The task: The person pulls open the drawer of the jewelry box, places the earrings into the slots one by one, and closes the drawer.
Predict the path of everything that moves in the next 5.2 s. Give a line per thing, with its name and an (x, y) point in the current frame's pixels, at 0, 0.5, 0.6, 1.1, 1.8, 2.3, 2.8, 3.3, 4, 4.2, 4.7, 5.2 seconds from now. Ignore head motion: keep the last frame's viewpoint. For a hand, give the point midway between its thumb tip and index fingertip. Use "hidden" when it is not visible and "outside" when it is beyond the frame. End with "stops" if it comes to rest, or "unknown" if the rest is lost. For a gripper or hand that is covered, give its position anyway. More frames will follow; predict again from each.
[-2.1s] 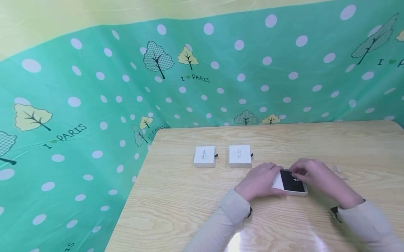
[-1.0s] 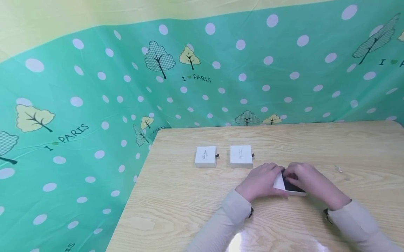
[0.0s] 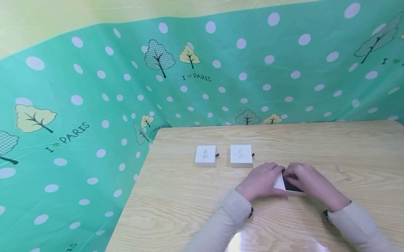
right hand: (284, 181) (293, 174) (297, 174) (308, 176) (307, 183) (307, 185) (307, 184) (306, 184) (302, 184) (300, 185) (297, 184) (292, 186)

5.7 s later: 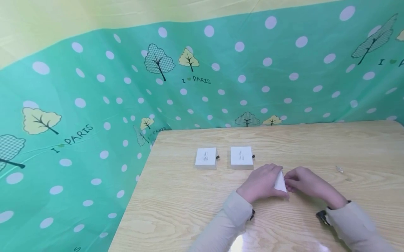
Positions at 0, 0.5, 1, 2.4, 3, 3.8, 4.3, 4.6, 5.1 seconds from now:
white drawer jewelry box: (279, 182) (279, 182) (279, 182) (272, 182) (272, 181) (282, 176) (286, 168) (287, 165) (287, 162)
left hand: (286, 184) (286, 185) (286, 185) (270, 184) (269, 185) (279, 178) (283, 171) (284, 167) (284, 162)
right hand: (284, 186) (285, 186) (284, 180) (274, 182) (273, 183) (282, 177) (287, 171) (288, 167) (289, 163)

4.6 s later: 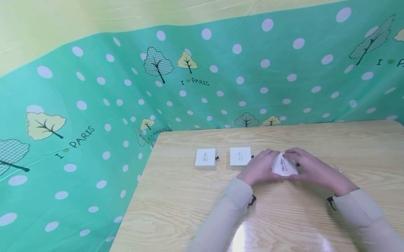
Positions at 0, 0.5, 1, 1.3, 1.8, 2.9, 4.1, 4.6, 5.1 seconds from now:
left hand: (282, 167) (283, 163) (282, 162) (282, 162) (279, 160) (248, 156) (238, 158) stops
right hand: (286, 168) (287, 163) (287, 164) (287, 164) (285, 161) (258, 157) (245, 158) stops

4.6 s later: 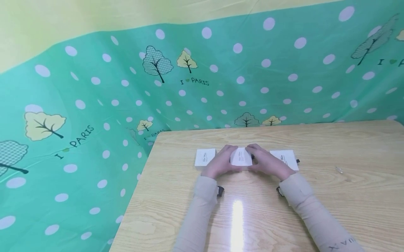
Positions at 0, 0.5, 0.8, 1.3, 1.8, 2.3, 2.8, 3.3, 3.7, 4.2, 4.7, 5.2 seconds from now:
white drawer jewelry box: (241, 158) (242, 159) (242, 160) (243, 164) (246, 170) (251, 175) (257, 181) (263, 186) (265, 188) stops
left hand: (239, 159) (239, 159) (239, 160) (239, 165) (242, 170) (247, 176) (253, 182) (259, 187) (260, 190) stops
right hand: (245, 159) (246, 160) (246, 161) (248, 165) (251, 170) (257, 176) (263, 182) (268, 187) (270, 188) (271, 190) (271, 183) (277, 183)

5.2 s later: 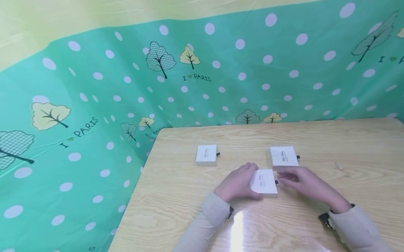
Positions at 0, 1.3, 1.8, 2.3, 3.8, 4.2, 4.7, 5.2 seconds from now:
white drawer jewelry box: (263, 183) (264, 183) (265, 183) (265, 182) (271, 183) (273, 183) stops
right hand: (276, 177) (274, 185) (275, 186) (276, 187) (294, 188) (298, 189) (301, 189) (301, 187)

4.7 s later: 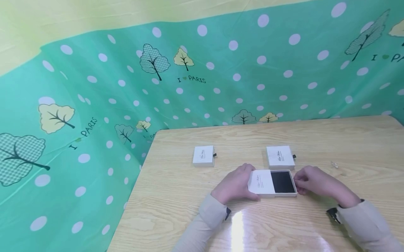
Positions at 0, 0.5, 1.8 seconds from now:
right hand: (297, 188) (297, 187) (301, 174)

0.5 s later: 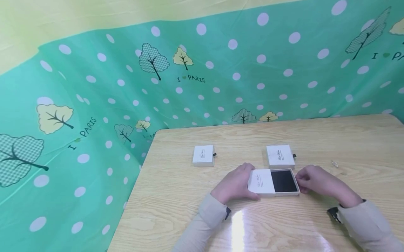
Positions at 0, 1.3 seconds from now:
right hand: (297, 186) (301, 174)

